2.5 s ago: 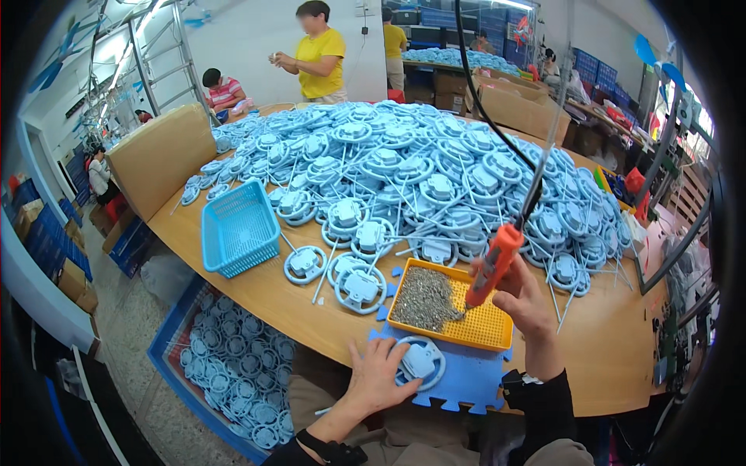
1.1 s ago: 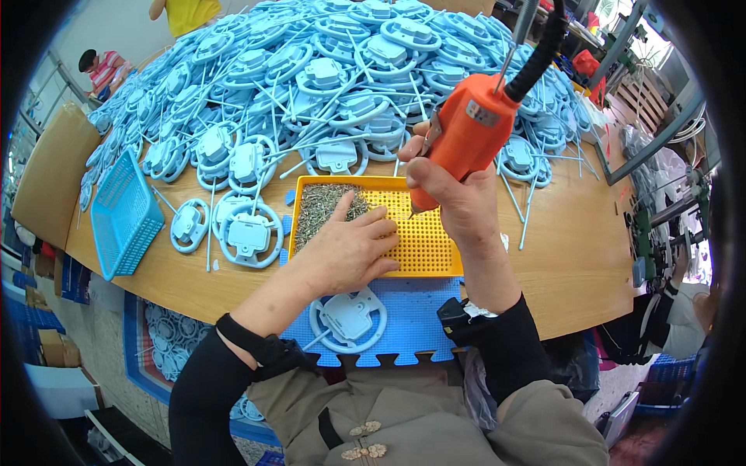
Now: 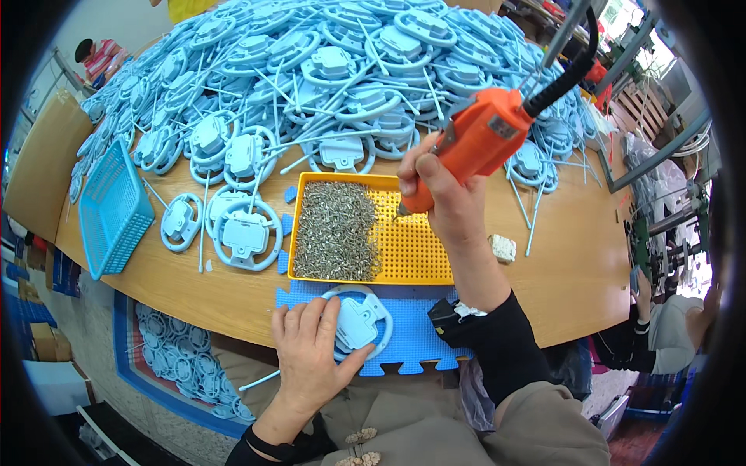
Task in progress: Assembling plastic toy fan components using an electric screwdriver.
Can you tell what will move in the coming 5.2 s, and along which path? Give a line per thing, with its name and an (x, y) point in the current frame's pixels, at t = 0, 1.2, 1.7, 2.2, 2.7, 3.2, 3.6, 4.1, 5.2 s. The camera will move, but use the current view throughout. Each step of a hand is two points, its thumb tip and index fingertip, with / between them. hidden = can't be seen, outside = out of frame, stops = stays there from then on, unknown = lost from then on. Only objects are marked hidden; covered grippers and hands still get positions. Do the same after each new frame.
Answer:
orange electric screwdriver: (469, 146) (524, 192) (521, 184) (519, 176) (542, 209) (525, 229) (552, 257) (458, 291) (524, 250)
light blue plastic wheel part with stem: (353, 323) (353, 335) (353, 335) (353, 335) (353, 335) (353, 335) (353, 335) (350, 325) (265, 368)
left hand: (364, 349)/(334, 302) (383, 265)/(379, 259) (385, 248)/(378, 245) (381, 254)/(375, 246) (375, 275)/(375, 264) (365, 287)/(367, 276) (364, 302)/(370, 296) (367, 344)/(341, 293) (279, 384)/(243, 341)
right hand: (419, 156)/(421, 152) (507, 212)/(468, 177) unknown

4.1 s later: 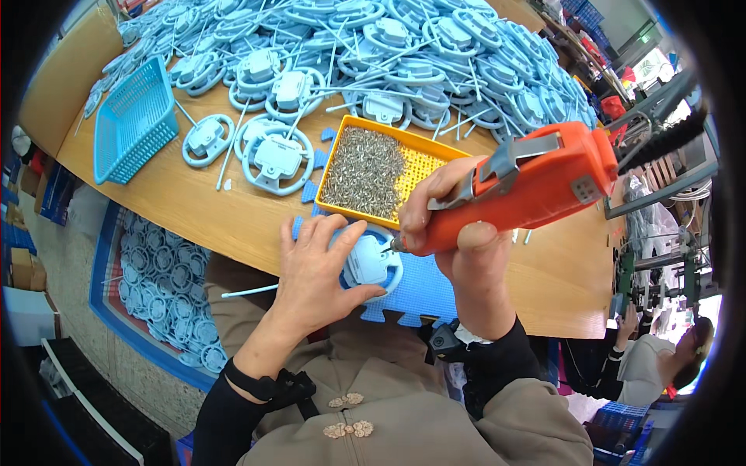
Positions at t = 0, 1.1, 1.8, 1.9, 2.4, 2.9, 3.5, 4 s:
orange electric screwdriver: (513, 189) (551, 186) (540, 154) (533, 148) (514, 139) (507, 130) (547, 144) (509, 201)
light blue plastic wheel part with stem: (366, 261) (267, 295) hidden hidden hidden hidden hidden hidden
light blue plastic wheel part with stem: (277, 158) (277, 158) (275, 201) (313, 249) (372, 263) (371, 261) (373, 264) (369, 257)
left hand: (375, 288)/(364, 229) (275, 318)/(250, 262) (260, 238)/(263, 186) (303, 288)/(294, 237) (370, 309)/(359, 247) (372, 301)/(356, 244) (379, 298)/(366, 237) (380, 285)/(364, 232)
right hand: (480, 234)/(434, 179) (492, 203)/(501, 167) (500, 149)/(490, 139) (497, 145)/(486, 134) (475, 130)/(472, 130) (472, 118)/(470, 118) (537, 146)/(501, 125) (423, 229)/(431, 204)

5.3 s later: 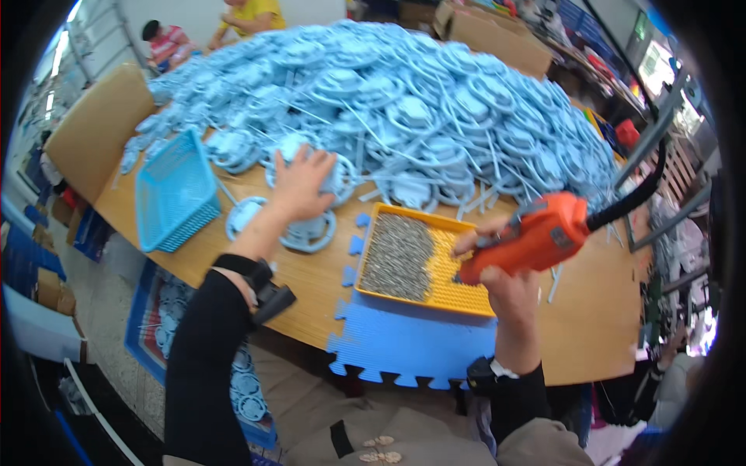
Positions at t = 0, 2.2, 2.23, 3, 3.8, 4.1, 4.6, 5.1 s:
orange electric screwdriver: (527, 239) (536, 313) (533, 312) (529, 203) (528, 194) (534, 282) (517, 319) (510, 317)
light blue plastic wheel part with stem: (328, 179) (423, 338) (422, 338) hidden hidden hidden hidden hidden
light blue plastic wheel part with stem: (307, 228) (307, 228) (307, 228) (307, 228) (374, 340) (405, 330) (406, 332) (389, 338)
left hand: (327, 195)/(330, 157) (434, 356)/(420, 317) (434, 356)/(419, 317) (273, 320)/(263, 270) (378, 363)/(358, 332) (420, 346)/(395, 320) (421, 343)/(399, 323) (404, 359)/(388, 326)
right hand: (469, 272)/(486, 228) (488, 342)/(481, 305) (484, 341)/(479, 304) (496, 200)/(496, 192) (495, 191)/(492, 187) (535, 304)/(495, 260) (445, 362)/(449, 319) (464, 362)/(451, 320)

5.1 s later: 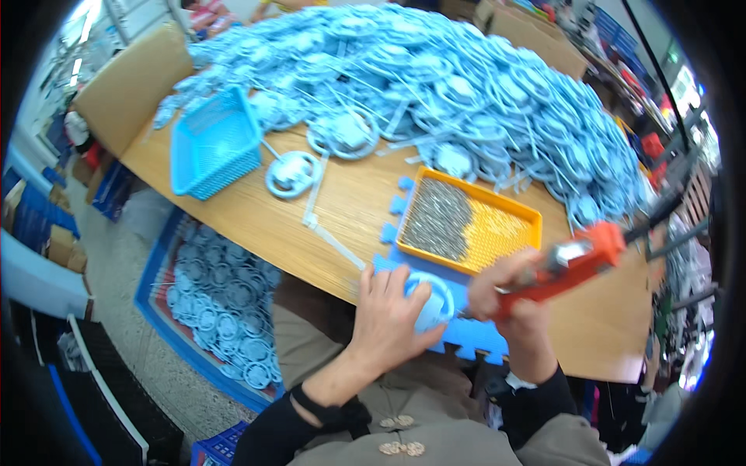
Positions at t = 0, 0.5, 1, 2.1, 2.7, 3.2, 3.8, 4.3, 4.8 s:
orange electric screwdriver: (557, 268) (579, 237) (590, 227) (571, 194) (568, 190) (566, 238) (536, 225) (532, 224) (508, 282)
light blue plastic wheel part with stem: hidden hidden hidden (415, 293) (437, 305) (441, 299) (440, 301) hidden hidden
light blue plastic wheel part with stem: (347, 130) (347, 130) (365, 172) (355, 179) stops
left hand: (436, 324)/(427, 287) (345, 184)/(329, 139) (376, 198)/(355, 149) (392, 331)/(436, 307) (431, 352)/(431, 345) (433, 344)/(436, 340) (434, 346)/(437, 341) (257, 340)/(245, 311) (419, 326)/(412, 320)
right hand: (517, 308)/(499, 273) (562, 260)/(543, 227) (577, 242)/(560, 211) (536, 193)/(543, 184) (546, 188)/(544, 182) (527, 265)/(512, 227) (482, 263)/(479, 242) (533, 246)/(486, 213) (536, 310)/(487, 257)

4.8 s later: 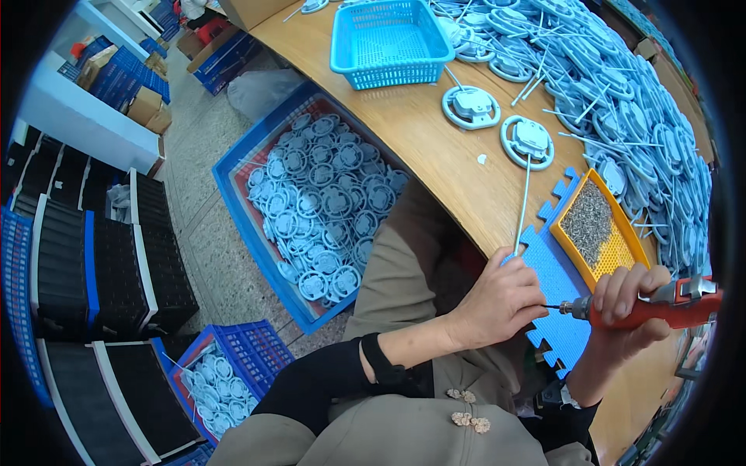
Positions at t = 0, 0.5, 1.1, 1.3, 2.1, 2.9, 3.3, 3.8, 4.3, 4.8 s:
orange electric screwdriver: (655, 306) (664, 322) (683, 317) (688, 313) (667, 289) (695, 294) (689, 279) (686, 274) (685, 309) (669, 310)
light blue plastic wheel part with stem: (527, 141) (527, 141) (514, 147) (532, 193) (547, 297) (424, 237) hidden hidden hidden hidden
light blue plastic wheel part with stem: (471, 106) (471, 106) (471, 106) (471, 106) (471, 106) (471, 106) (469, 109) (501, 197) (555, 290) (552, 292)
left hand: (541, 313)/(538, 305) (533, 323)/(542, 307) (515, 171)/(514, 128) (516, 219)/(538, 163) (518, 327)/(554, 292) (411, 273)/(439, 217) (450, 115)/(471, 92) (486, 199)/(511, 172) (555, 306)/(572, 278) (554, 310)/(568, 279)
right hand: (666, 338)/(646, 278) (655, 364)/(641, 303) (675, 342)/(667, 293) (687, 337)/(672, 284) (649, 302)/(636, 264) (688, 283)/(685, 266) (680, 266)/(676, 254) (677, 260)/(672, 250) (681, 324)/(664, 278) (638, 315)/(633, 285)

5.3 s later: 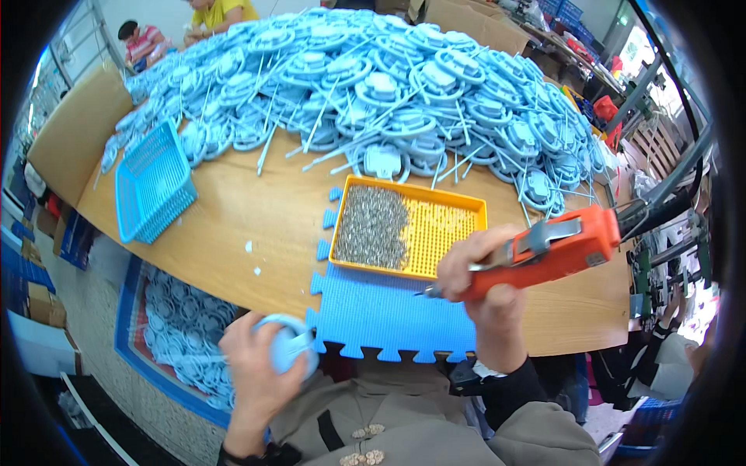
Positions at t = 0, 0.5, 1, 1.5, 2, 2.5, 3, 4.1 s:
orange electric screwdriver: (534, 254) (568, 218) (576, 221) (565, 213) (573, 209) (538, 189) (531, 185) (497, 257)
light blue plastic wheel part with stem: hidden (456, 63) (456, 63) (456, 63) (415, 159) (401, 176) (402, 297) (394, 306)
left hand: (301, 356)/(280, 328) (397, 155)/(415, 105) (355, 154)/(381, 121) (278, 185)/(312, 151) (390, 172)/(417, 147) (390, 197)/(426, 147) (388, 335)/(383, 285) (402, 328)/(388, 285)
right hand: (504, 298)/(473, 247) (555, 248)/(526, 211) (570, 245)/(541, 213) (550, 239)/(524, 201) (553, 226)/(540, 195) (514, 196)/(502, 183) (506, 187)/(498, 179) (456, 291)/(444, 253)

